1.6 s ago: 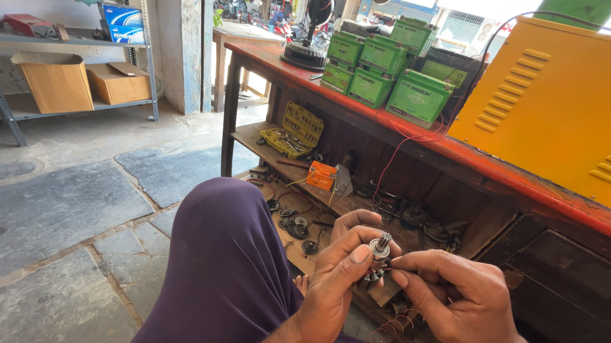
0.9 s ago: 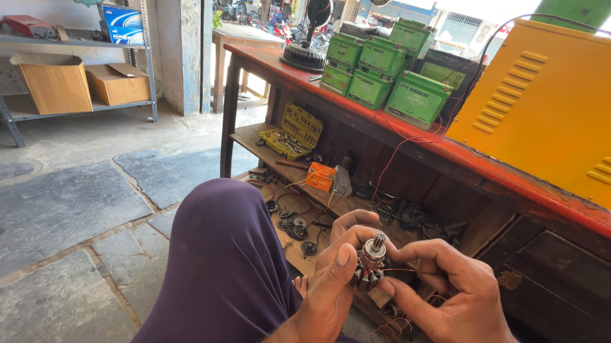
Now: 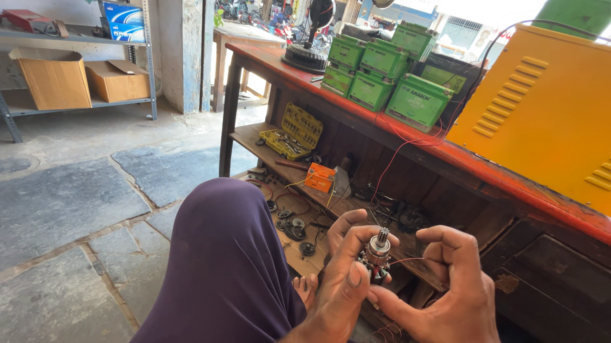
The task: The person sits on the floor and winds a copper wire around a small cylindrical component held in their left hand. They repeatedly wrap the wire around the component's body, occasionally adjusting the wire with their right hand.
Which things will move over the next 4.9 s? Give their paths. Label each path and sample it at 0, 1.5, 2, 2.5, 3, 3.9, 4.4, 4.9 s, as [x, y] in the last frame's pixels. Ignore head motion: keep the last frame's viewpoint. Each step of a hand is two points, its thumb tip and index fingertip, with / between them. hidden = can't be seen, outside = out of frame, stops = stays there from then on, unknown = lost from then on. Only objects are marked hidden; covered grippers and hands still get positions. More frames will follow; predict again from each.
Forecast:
small cylindrical motor armature: [375, 259] [366, 260] [353, 260] [346, 256] [347, 256] [357, 248] [359, 259] [351, 253]
thin copper wire: [406, 259] [387, 261] [371, 273] [363, 285] [363, 287] [374, 287] [371, 293] [370, 292]
left hand: [348, 267]/[387, 235] [347, 233]/[368, 225] [330, 224]/[362, 218] [319, 218]/[352, 216] [325, 220]/[350, 220] [365, 231]/[360, 210] [365, 231]/[368, 225] [354, 227]/[347, 211]
right hand: [374, 287]/[427, 233] [388, 266]/[391, 256] [378, 282]/[379, 271] [371, 296]/[367, 282] [371, 299]/[366, 285] [379, 299]/[379, 288] [378, 299]/[377, 284] [372, 303]/[369, 280]

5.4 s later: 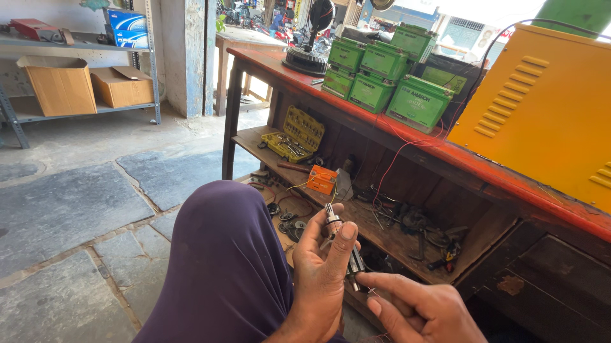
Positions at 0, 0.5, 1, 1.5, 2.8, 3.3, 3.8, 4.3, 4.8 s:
small cylindrical motor armature: [347, 252] [342, 250] [365, 269] [369, 276] [372, 278] [362, 281] [362, 289] [358, 292] [345, 283]
thin copper wire: [370, 292] [365, 296] [379, 284] [379, 276] [387, 269] [385, 278] [382, 286] [381, 296] [364, 299]
left hand: [351, 225]/[343, 208] [341, 218]/[340, 202] [372, 237]/[379, 233] [370, 241]/[387, 245] [371, 277]/[392, 234] [353, 281]/[380, 261] [344, 253]/[378, 274] [336, 246]/[376, 274] [321, 234]/[358, 259]
right hand: [376, 308]/[365, 280] [372, 304]/[364, 291] [391, 296]/[390, 277] [386, 287]/[389, 274] [394, 278]/[395, 268] [387, 286]/[395, 277] [388, 287]/[391, 278] [387, 301]/[392, 286] [372, 308]/[373, 299]

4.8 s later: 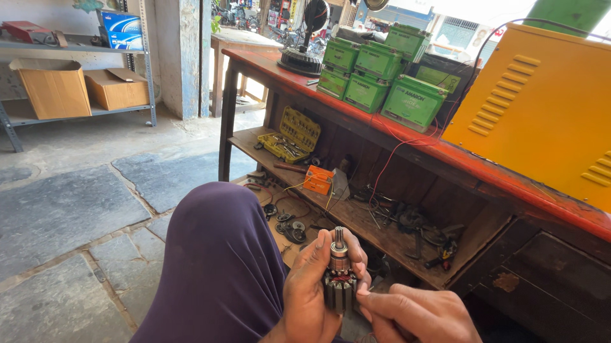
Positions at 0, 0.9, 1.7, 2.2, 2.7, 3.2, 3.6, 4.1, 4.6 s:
small cylindrical motor armature: [340, 281] [324, 260] [349, 267] [356, 278] [369, 282] [374, 265] [368, 262] [352, 275] [352, 277]
thin copper wire: [360, 296] [348, 295] [363, 298] [364, 287] [375, 272] [386, 259] [383, 267] [374, 272] [372, 271]
left hand: [316, 233]/[353, 257] [295, 220]/[320, 228] [353, 232]/[356, 226] [356, 239]/[369, 245] [364, 246]/[380, 232] [375, 276]/[381, 224] [365, 272]/[382, 243] [343, 271]/[364, 260] [340, 267]/[365, 261]
right hand: [368, 306]/[368, 297] [354, 306]/[354, 294] [370, 306]/[369, 298] [373, 292]/[369, 278] [382, 279]/[377, 268] [391, 266]/[399, 261] [384, 273]/[393, 263] [379, 278]/[380, 266] [379, 278]/[380, 263]

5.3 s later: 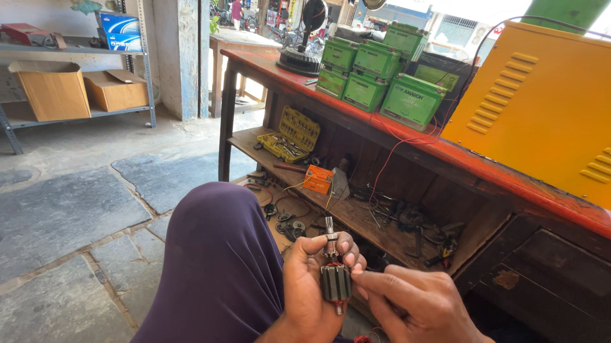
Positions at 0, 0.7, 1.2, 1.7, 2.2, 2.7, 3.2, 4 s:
small cylindrical motor armature: [335, 275] [334, 262] [353, 257] [356, 266] [360, 270] [367, 270] [381, 261] [375, 270]
thin copper wire: [354, 277] [350, 297] [359, 296] [364, 285] [370, 270] [380, 261] [391, 257] [381, 275]
left hand: [319, 235]/[340, 248] [319, 230]/[335, 232] [358, 240]/[360, 220] [362, 242]/[367, 239] [355, 234]/[368, 239] [359, 243]/[378, 236] [386, 271]/[394, 229] [367, 269]/[388, 251]
right hand: [368, 293]/[360, 277] [360, 304]/[353, 294] [363, 301]/[368, 290] [375, 296]/[375, 280] [374, 275]/[375, 262] [385, 270]/[387, 258] [398, 264]/[399, 254] [383, 282]/[389, 274]

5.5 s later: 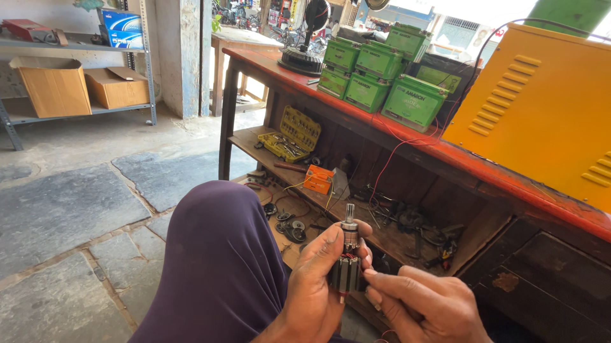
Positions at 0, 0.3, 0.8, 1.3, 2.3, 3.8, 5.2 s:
small cylindrical motor armature: [347, 264] [345, 263] [342, 260] [351, 247] hidden hidden [435, 204]
thin copper wire: [366, 277] [361, 280] [359, 280] [363, 281] [371, 202] [424, 217] [472, 206]
small red wire spool: hidden hidden hidden hidden [328, 312] [573, 291] [506, 196]
left hand: [330, 228]/[366, 229] [330, 229]/[359, 227] [329, 231]/[348, 224] [359, 244]/[354, 212] outside [317, 293]/[315, 272] [464, 236]/[455, 236]
right hand: [369, 291]/[368, 273] [371, 298]/[367, 281] [363, 296]/[365, 284] [363, 292]/[369, 280] [340, 298]/[338, 223] [588, 293]/[555, 281] [511, 206]/[500, 183]

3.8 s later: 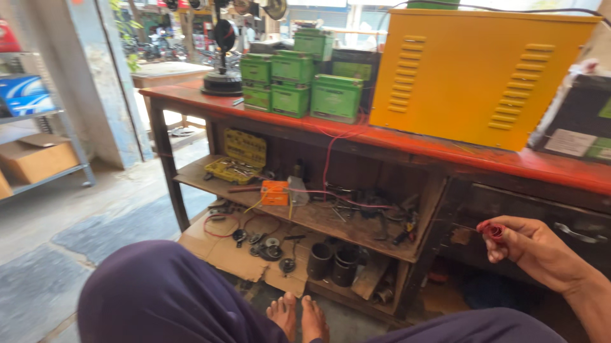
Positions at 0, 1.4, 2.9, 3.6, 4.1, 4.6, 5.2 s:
small cylindrical motor armature: hidden [337, 204] [274, 154] [238, 108] [109, 127] [192, 114] [278, 100]
thin copper wire: [368, 204] [372, 195] [338, 174] [355, 156] [329, 162] [368, 223] [421, 155]
small red wire spool: [494, 232] [399, 177] [392, 208] [445, 206] [495, 189] outside hidden
left hand: [298, 307]/[290, 287] [365, 227]/[363, 227] [307, 163]/[303, 166] [270, 125]/[263, 127] [226, 204]/[217, 201] [322, 304]/[313, 299] [301, 114]/[290, 118]
right hand: [504, 231]/[480, 228] [405, 184]/[394, 165] [383, 233]/[369, 205] [441, 220]/[428, 200] [496, 202]/[482, 189] outside outside/[600, 219]

